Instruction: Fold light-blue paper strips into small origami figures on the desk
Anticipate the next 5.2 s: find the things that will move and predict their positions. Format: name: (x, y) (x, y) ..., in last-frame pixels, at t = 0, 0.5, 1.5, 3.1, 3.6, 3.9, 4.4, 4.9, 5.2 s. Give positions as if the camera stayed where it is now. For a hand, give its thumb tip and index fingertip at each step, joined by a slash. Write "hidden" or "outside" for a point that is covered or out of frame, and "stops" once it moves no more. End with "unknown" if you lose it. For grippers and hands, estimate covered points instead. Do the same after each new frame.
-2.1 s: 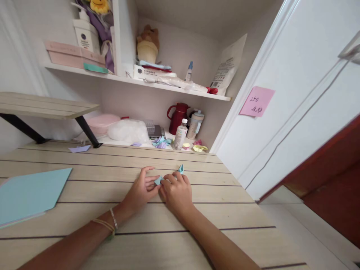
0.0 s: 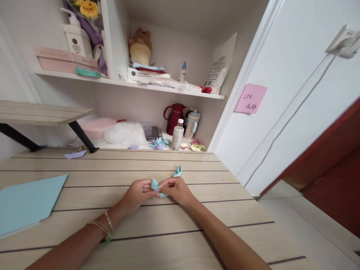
small light-blue origami figure: (157, 187) (154, 180) (157, 182) (183, 164) (181, 167) (180, 170) (184, 168) stops
light-blue paper sheet: hidden hidden hidden hidden (36, 202) (49, 196) (160, 178) (176, 165) (159, 179)
left hand: (159, 196)/(160, 191) (156, 183)/(154, 181) (156, 185)/(155, 185) (78, 205)/(74, 185) (35, 229)/(42, 229) (63, 204)/(54, 213) (157, 203)/(160, 201) (123, 173)/(140, 168) (149, 196)/(149, 180)
right hand: (159, 192)/(158, 190) (157, 189)/(159, 176) (163, 182)/(163, 174) (191, 173)/(190, 171) (188, 174)/(187, 170) (180, 179)/(180, 170) (162, 196)/(160, 178) (184, 173)/(182, 171) (173, 182)/(171, 179)

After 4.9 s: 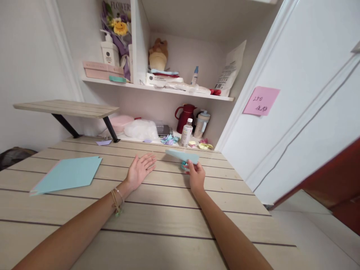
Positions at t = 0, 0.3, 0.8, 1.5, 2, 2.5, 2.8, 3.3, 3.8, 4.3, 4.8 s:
light-blue paper sheet: (183, 156) (168, 165) (168, 176) (162, 187) (163, 186) (163, 186) (162, 185) hidden hidden hidden (163, 186)
left hand: (142, 156)/(153, 155) (160, 175)/(160, 164) (159, 172)/(161, 164) (159, 180)/(158, 174) (153, 192)/(158, 171) unknown
right hand: (190, 162)/(188, 161) (179, 168)/(178, 167) (177, 169)/(182, 158) (164, 190)/(161, 177) (162, 194)/(160, 175) unknown

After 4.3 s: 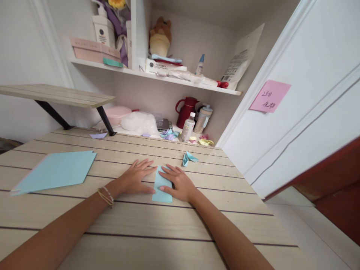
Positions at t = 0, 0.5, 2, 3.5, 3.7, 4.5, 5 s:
light-blue paper sheet: hidden (163, 185) (163, 184) (163, 184) (165, 182) (171, 174) (174, 168)

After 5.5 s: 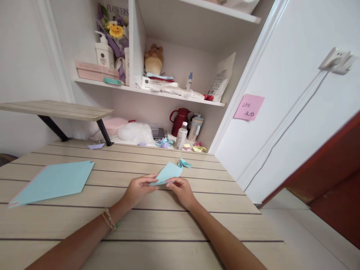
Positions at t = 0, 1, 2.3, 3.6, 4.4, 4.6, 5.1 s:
left hand: (157, 188)/(158, 182) (161, 196)/(155, 187) (165, 194)/(163, 194) (162, 190)/(162, 194) (162, 190)/(161, 193) (162, 188)/(161, 191) (160, 187)/(160, 188)
right hand: (167, 187)/(166, 185) (167, 182)/(170, 185) (166, 183)/(179, 166) (168, 182)/(166, 183) (166, 184)/(163, 188) (170, 178)/(168, 185) (174, 176)/(171, 181)

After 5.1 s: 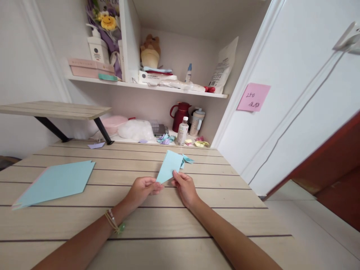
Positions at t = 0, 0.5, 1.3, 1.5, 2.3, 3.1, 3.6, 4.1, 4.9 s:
light-blue paper sheet: (169, 167) (162, 180) (158, 182) (158, 180) (159, 178) (160, 178) (160, 179) (159, 179) (161, 185)
left hand: (161, 184)/(162, 185) (148, 170)/(151, 165) (157, 187)/(158, 178) (158, 185)/(157, 176) (159, 184)/(157, 173) (159, 182)/(153, 166) (159, 181)/(160, 177) (159, 181)/(160, 177) (160, 185)/(160, 178)
right hand: (175, 173)/(173, 178) (172, 181)/(169, 177) (166, 189)/(166, 183) (168, 183)/(166, 174) (168, 180)/(166, 181) (168, 180)/(169, 182) (167, 181)/(167, 182) (170, 178)/(169, 184) (169, 193)/(169, 193)

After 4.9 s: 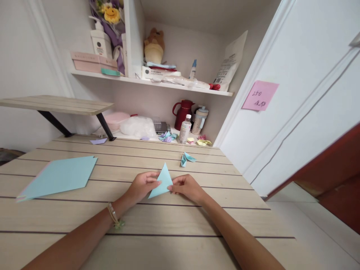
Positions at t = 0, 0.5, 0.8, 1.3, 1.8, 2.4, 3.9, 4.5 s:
light-blue paper sheet: (163, 182) (165, 174) (159, 182) (162, 185) (163, 185) (169, 180) (165, 183) (159, 175)
left hand: (161, 183)/(161, 176) (153, 171)/(154, 166) (165, 189)/(163, 184) (164, 189)/(162, 192) (165, 190)/(160, 195) (163, 182)/(164, 180) (159, 180)/(159, 171) (160, 181)/(158, 169)
right hand: (171, 190)/(170, 191) (170, 184)/(172, 187) (166, 187)/(167, 187) (164, 191)/(165, 182) (164, 189)/(167, 189) (169, 179)/(169, 181) (168, 191)/(167, 180) (168, 187)/(167, 176)

